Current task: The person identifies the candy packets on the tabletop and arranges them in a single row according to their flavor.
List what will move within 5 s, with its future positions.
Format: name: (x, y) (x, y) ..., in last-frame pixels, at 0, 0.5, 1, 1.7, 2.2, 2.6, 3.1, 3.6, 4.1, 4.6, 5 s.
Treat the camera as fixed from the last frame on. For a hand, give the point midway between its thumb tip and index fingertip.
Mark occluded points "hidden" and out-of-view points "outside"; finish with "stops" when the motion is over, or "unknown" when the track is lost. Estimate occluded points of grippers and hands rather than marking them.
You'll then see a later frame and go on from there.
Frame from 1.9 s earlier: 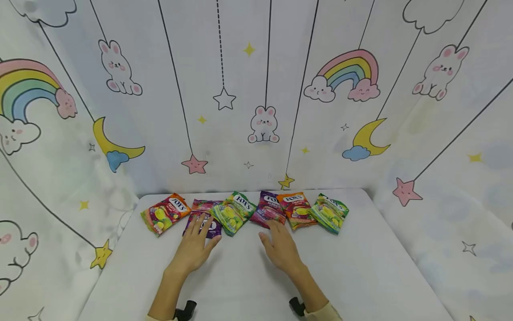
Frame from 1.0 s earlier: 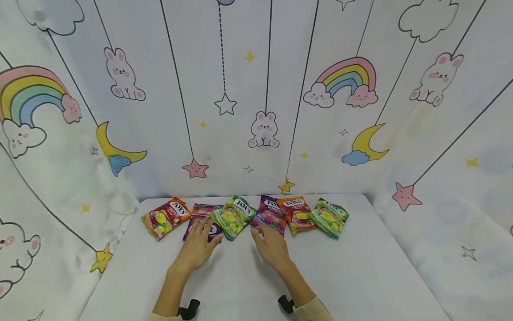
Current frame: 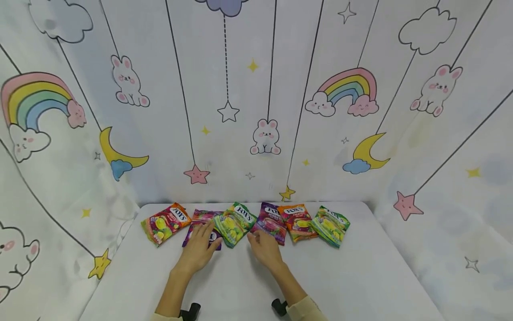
left hand: (218, 232) (219, 232) (219, 232) (221, 230) (223, 229) (227, 226) (229, 223) (227, 222) (218, 227) (214, 227) (210, 228)
right hand: (252, 235) (250, 237) (246, 239) (245, 238) (244, 237) (245, 238) (243, 237) (242, 238) (240, 241) (238, 242) (235, 242)

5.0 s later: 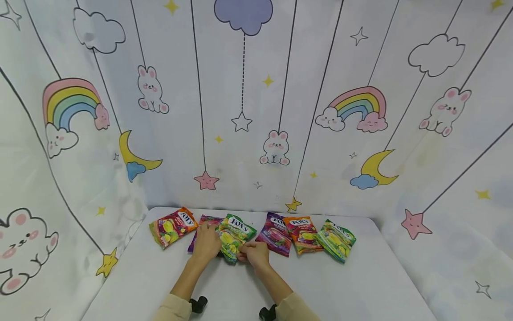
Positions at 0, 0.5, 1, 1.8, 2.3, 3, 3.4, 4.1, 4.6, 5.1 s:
green Fox's candy packet: (234, 237) (231, 238) (227, 242) (217, 243) (211, 248) (201, 256) (193, 261) (183, 269) (175, 274) (169, 279)
left hand: (216, 233) (213, 233) (207, 238) (198, 242) (191, 247) (179, 256) (171, 263) (161, 272) (152, 278) (145, 282)
right hand: (240, 249) (238, 249) (234, 251) (226, 253) (221, 257) (210, 264) (203, 270) (194, 278) (187, 283) (180, 288)

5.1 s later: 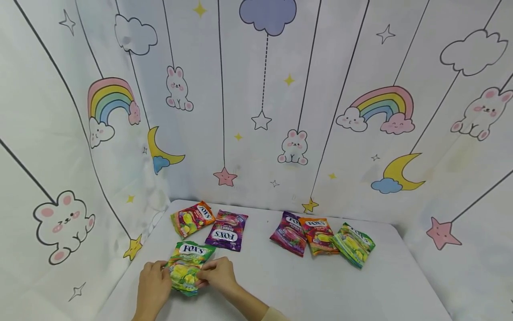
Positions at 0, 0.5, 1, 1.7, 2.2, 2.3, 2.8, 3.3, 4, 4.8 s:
green Fox's candy packet: (188, 267) (182, 271) (181, 272) stops
left hand: (166, 267) (159, 271) (157, 273) (159, 274) (160, 270) (160, 268) (167, 259) (183, 251) (205, 241) (225, 242)
right hand: (197, 277) (192, 279) (190, 282) (193, 283) (196, 283) (198, 283) (209, 273) (218, 265) (238, 261) (259, 256)

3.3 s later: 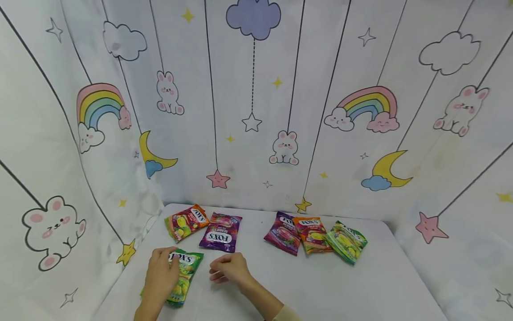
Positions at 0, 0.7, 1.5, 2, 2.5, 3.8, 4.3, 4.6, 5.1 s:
left hand: (177, 254) (199, 243) (219, 243) (229, 243) (240, 244) (259, 245) (269, 244) (275, 244) (283, 247)
right hand: (211, 267) (232, 262) (253, 256) (266, 252) (279, 251) (305, 252) (314, 253) (320, 253) (328, 256)

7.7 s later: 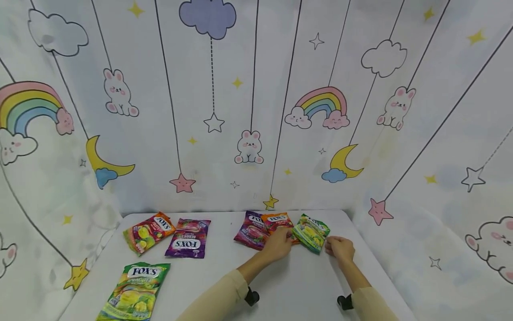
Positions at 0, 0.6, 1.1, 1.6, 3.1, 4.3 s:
green Fox's candy packet: (310, 233) (311, 233) (311, 233) (311, 234) (308, 229) (300, 225)
left hand: (294, 237) (296, 233) (297, 232) (298, 235) (295, 232) (285, 230)
right hand: (331, 240) (331, 239) (330, 238) (330, 238) (326, 231) (318, 224)

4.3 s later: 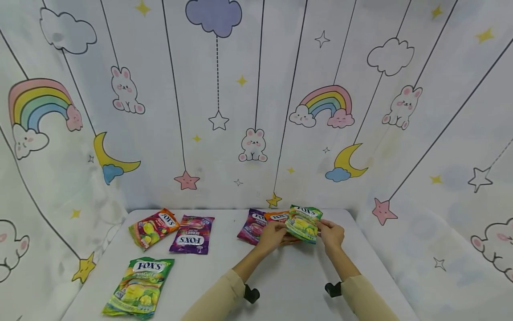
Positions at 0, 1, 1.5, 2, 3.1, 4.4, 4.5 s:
green Fox's candy packet: (303, 224) (292, 222) (289, 223) (285, 223) (271, 223) (254, 228) (253, 228)
left hand: (288, 229) (276, 228) (273, 229) (267, 230) (253, 232) (232, 238) (231, 238)
right hand: (321, 223) (311, 219) (308, 219) (303, 219) (290, 219) (272, 221) (271, 222)

